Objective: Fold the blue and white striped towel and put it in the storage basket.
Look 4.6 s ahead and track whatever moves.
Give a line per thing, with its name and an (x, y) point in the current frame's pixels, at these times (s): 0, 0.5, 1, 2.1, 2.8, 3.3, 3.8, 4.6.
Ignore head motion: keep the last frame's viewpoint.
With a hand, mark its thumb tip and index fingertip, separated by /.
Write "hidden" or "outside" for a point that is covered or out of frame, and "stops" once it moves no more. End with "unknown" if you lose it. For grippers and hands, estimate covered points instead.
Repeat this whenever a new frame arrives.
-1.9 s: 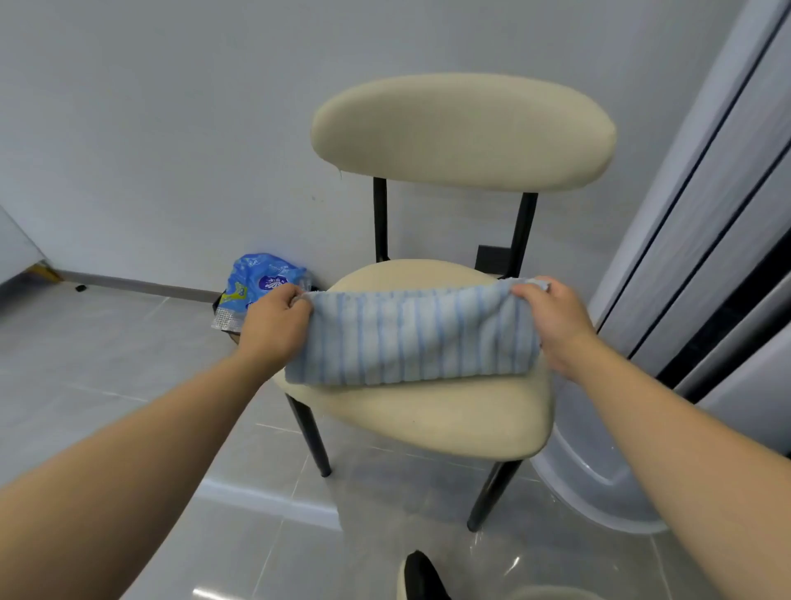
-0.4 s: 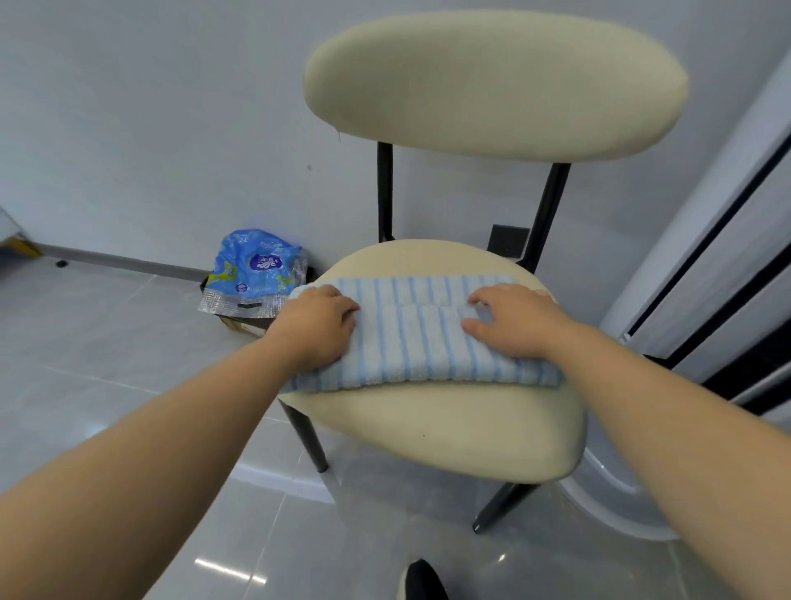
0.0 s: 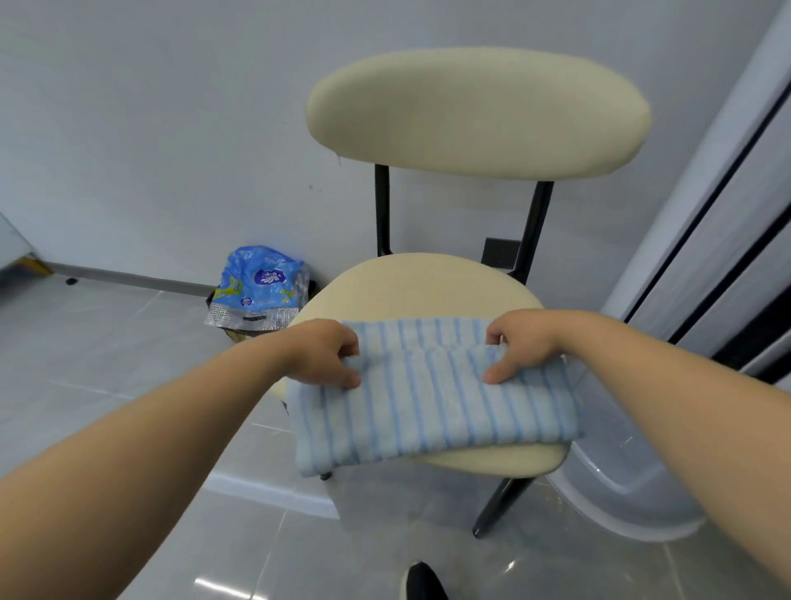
blue and white striped towel: (430, 393) (427, 368) (425, 371) (430, 377) (442, 436) (430, 513) (418, 336) (412, 352)
left hand: (357, 377)/(346, 361) (357, 329)/(343, 327) (341, 326)/(336, 322) (327, 346)/(321, 331) (246, 382)/(230, 363) (211, 454)/(227, 418) (255, 370)/(280, 352) (376, 324)/(363, 302)
right hand: (483, 377)/(492, 346) (491, 313)/(493, 311) (494, 329)/(493, 325) (515, 345)/(519, 322) (634, 422)/(658, 393) (617, 456)/(643, 412) (559, 346)/(540, 340) (444, 321)/(456, 301)

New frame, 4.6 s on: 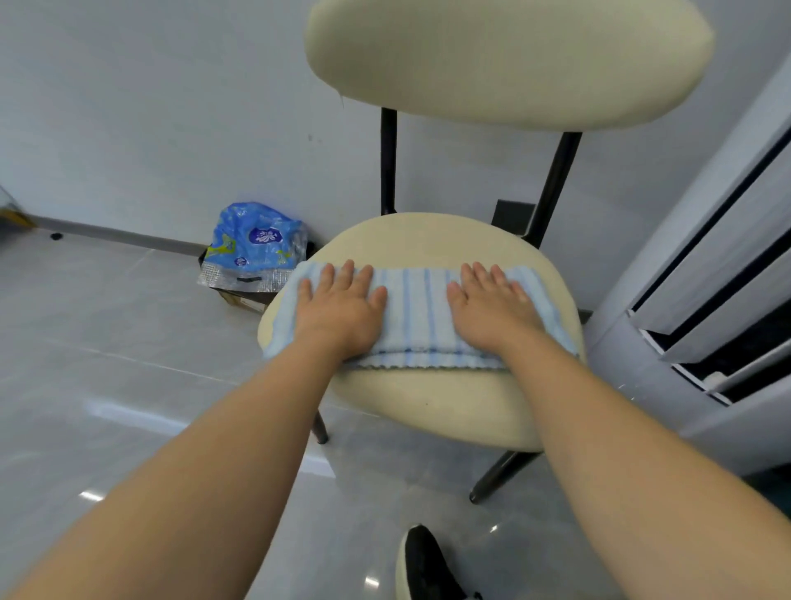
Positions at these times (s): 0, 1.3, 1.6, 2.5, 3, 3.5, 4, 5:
blue and white striped towel: (418, 317) (506, 339) (477, 349) (444, 339) (457, 343) (452, 336) (458, 343) outside
left hand: (380, 286)/(366, 261) (531, 369)/(504, 296) (405, 309)/(397, 278) (407, 326)/(412, 275) (447, 303)/(429, 276) (412, 300)/(386, 270) (418, 332)/(393, 338) outside
right hand: (454, 284)/(467, 263) (552, 221)/(559, 261) (500, 260)/(519, 280) (474, 291)/(481, 266) (468, 312)/(482, 282) (495, 317)/(517, 298) (499, 311)/(507, 332) outside

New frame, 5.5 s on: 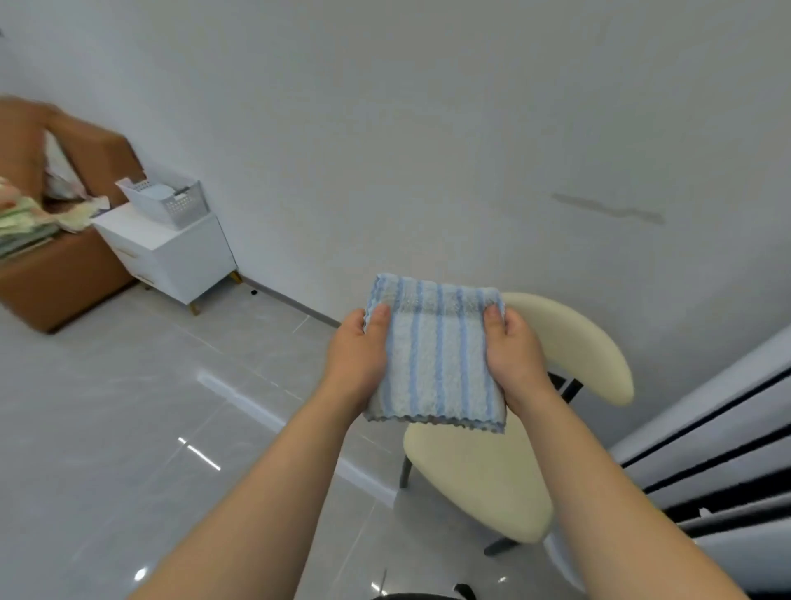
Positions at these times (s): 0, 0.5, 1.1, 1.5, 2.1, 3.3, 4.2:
blue and white striped towel: (435, 353) (308, 346) (221, 257) (149, 187) (118, 142) (171, 187) (176, 205)
left hand: (382, 301)/(387, 329) (240, 294)/(260, 318) (169, 216)/(184, 233) (101, 154)/(117, 173) (91, 130)/(91, 123) (149, 192)/(167, 187) (163, 203)/(179, 195)
right hand: (489, 302)/(475, 323) (363, 294)/(359, 322) (264, 226)/(265, 250) (185, 160)/(190, 182) (140, 136)/(157, 136) (165, 194)/(184, 187) (181, 210)/(194, 201)

